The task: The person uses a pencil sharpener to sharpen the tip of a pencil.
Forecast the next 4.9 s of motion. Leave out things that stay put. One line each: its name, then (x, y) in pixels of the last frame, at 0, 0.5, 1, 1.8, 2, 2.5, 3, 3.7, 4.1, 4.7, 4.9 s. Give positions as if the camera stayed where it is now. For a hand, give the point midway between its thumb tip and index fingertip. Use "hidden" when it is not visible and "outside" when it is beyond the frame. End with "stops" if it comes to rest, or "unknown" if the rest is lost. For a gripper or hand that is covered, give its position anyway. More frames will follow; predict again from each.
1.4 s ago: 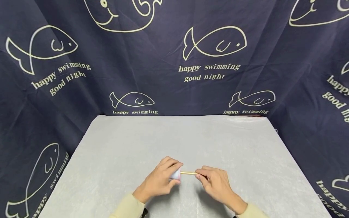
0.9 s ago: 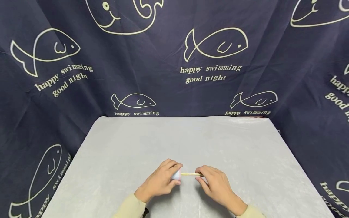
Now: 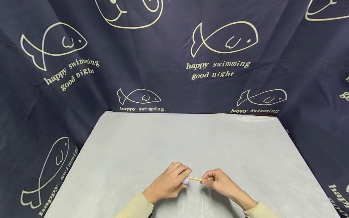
light blue and pink pencil sharpener: (185, 180) (178, 172) (181, 176) (178, 176) (179, 177) (182, 181) (179, 177) (184, 179) (178, 173) (184, 180) (183, 180)
yellow pencil: (200, 180) (198, 172) (200, 175) (200, 178) (199, 179) (200, 181) (198, 180) (200, 178) (199, 174) (199, 179) (198, 179)
left hand: (194, 180) (189, 172) (192, 176) (191, 178) (191, 179) (192, 180) (192, 177) (193, 178) (191, 173) (194, 179) (193, 180)
right hand: (204, 183) (205, 173) (203, 179) (206, 179) (204, 180) (204, 183) (204, 180) (202, 181) (205, 175) (202, 182) (202, 182)

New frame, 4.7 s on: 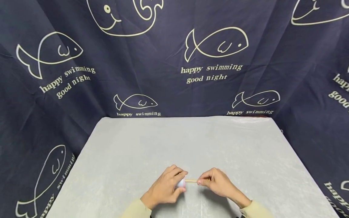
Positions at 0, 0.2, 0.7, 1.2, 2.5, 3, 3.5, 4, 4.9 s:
light blue and pink pencil sharpener: (181, 183) (181, 183) (175, 175) (177, 183) (177, 179) (181, 182) (175, 178) (180, 186) (177, 179)
left hand: (191, 182) (190, 182) (187, 175) (189, 183) (190, 180) (192, 181) (188, 177) (191, 184) (189, 180)
right hand: (200, 184) (199, 185) (201, 177) (200, 187) (200, 180) (204, 184) (203, 177) (201, 189) (199, 181)

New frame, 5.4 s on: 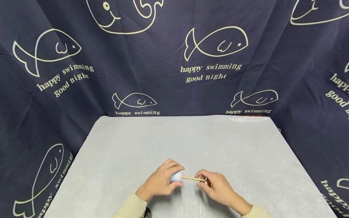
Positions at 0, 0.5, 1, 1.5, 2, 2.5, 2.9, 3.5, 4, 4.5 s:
light blue and pink pencil sharpener: (176, 177) (174, 173) (176, 183) (176, 177) (173, 177) (177, 181) (177, 179) (174, 169) (180, 178) (177, 176)
yellow pencil: (195, 179) (195, 174) (195, 182) (194, 176) (195, 178) (196, 181) (195, 178) (195, 170) (198, 178) (196, 176)
left hand: (188, 178) (187, 174) (189, 183) (187, 177) (187, 178) (190, 182) (188, 179) (186, 170) (193, 179) (188, 177)
right hand: (199, 183) (201, 175) (197, 185) (199, 180) (201, 178) (200, 184) (199, 180) (199, 173) (203, 182) (201, 179)

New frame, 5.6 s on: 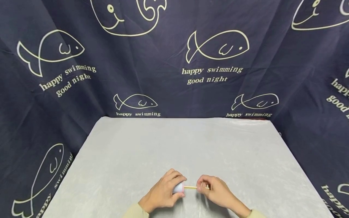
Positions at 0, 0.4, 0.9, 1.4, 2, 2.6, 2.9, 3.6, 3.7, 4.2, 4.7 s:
light blue and pink pencil sharpener: (179, 188) (173, 181) (175, 178) (177, 189) (174, 175) (177, 181) (180, 187) (175, 173) (176, 175) (178, 182) (179, 189)
yellow pencil: (196, 188) (194, 183) (194, 181) (195, 189) (195, 177) (196, 181) (197, 187) (195, 175) (196, 177) (196, 183) (196, 189)
left hand: (190, 189) (186, 181) (186, 182) (188, 189) (186, 177) (189, 183) (191, 187) (187, 175) (189, 177) (190, 185) (190, 189)
right hand: (200, 190) (200, 183) (197, 183) (199, 192) (200, 180) (199, 184) (201, 190) (200, 177) (202, 178) (200, 186) (200, 193)

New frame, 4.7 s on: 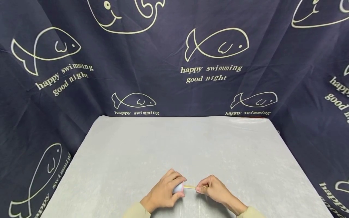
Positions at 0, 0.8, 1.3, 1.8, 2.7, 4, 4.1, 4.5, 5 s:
light blue and pink pencil sharpener: (178, 188) (172, 178) (179, 187) (175, 177) (177, 183) (178, 184) (180, 185) (175, 176) (172, 173)
yellow pencil: (195, 188) (194, 178) (195, 187) (195, 179) (196, 183) (196, 183) (196, 184) (194, 175) (192, 173)
left hand: (189, 188) (185, 178) (189, 187) (187, 178) (189, 184) (191, 184) (191, 185) (187, 176) (184, 172)
right hand: (199, 192) (199, 180) (199, 189) (200, 183) (201, 187) (200, 187) (201, 189) (198, 177) (196, 173)

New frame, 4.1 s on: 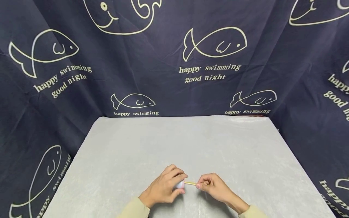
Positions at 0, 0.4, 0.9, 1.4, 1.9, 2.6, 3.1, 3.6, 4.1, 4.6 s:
light blue and pink pencil sharpener: (180, 185) (175, 176) (172, 173) (173, 183) (170, 173) (173, 182) (175, 181) (172, 171) (176, 183) (174, 179)
yellow pencil: (196, 184) (193, 175) (191, 173) (191, 182) (190, 173) (192, 180) (192, 179) (192, 172) (194, 181) (193, 177)
left hand: (191, 185) (186, 176) (184, 172) (186, 183) (183, 174) (186, 182) (186, 180) (184, 172) (188, 181) (185, 177)
right hand: (200, 189) (198, 177) (195, 173) (195, 186) (195, 175) (196, 184) (196, 183) (196, 172) (196, 184) (195, 180)

